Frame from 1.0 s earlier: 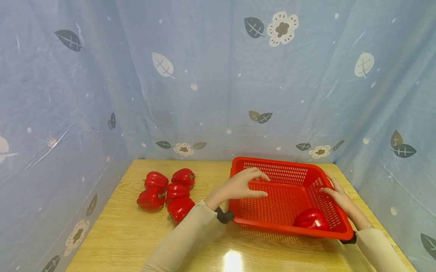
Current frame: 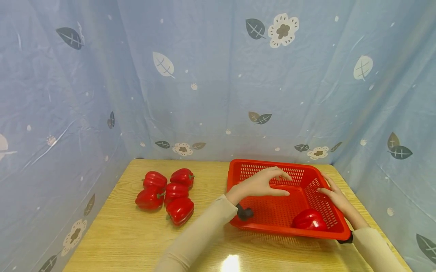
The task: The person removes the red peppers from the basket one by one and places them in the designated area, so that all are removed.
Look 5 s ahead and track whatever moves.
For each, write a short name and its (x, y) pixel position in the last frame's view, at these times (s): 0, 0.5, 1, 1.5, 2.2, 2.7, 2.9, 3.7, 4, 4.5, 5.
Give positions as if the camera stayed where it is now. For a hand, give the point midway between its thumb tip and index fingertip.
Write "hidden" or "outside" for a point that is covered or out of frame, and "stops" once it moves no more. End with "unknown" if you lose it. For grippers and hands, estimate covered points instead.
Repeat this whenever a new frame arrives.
red bell pepper: (309, 221) (309, 221) (309, 221) (309, 221) (309, 221) (309, 221) (309, 221) (311, 219) (312, 219) (312, 215) (311, 210)
left hand: (292, 189) (294, 194) (301, 196) (307, 202) (314, 210) (314, 215) (314, 216) (315, 217) (316, 216) (316, 212) (316, 206)

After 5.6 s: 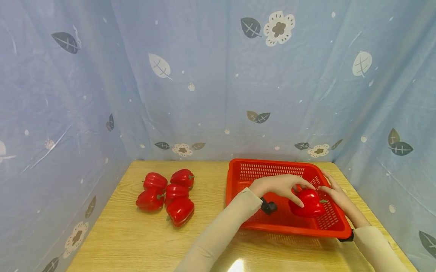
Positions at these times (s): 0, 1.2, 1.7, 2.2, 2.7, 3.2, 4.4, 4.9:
red bell pepper: (307, 203) (292, 194) (287, 190) (278, 187) (270, 183) (262, 179) (236, 174) (225, 174)
left hand: (312, 200) (297, 190) (292, 186) (283, 183) (272, 180) (264, 177) (236, 172) (225, 172)

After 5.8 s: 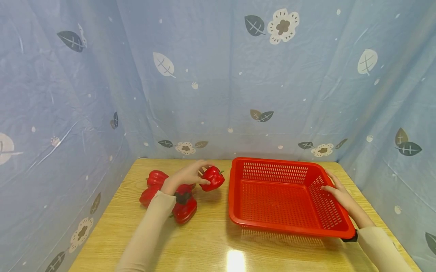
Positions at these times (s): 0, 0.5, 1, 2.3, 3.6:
red bell pepper: (211, 178) (205, 185) (202, 187) stops
left hand: (213, 175) (208, 182) (205, 185) (204, 185) (203, 182)

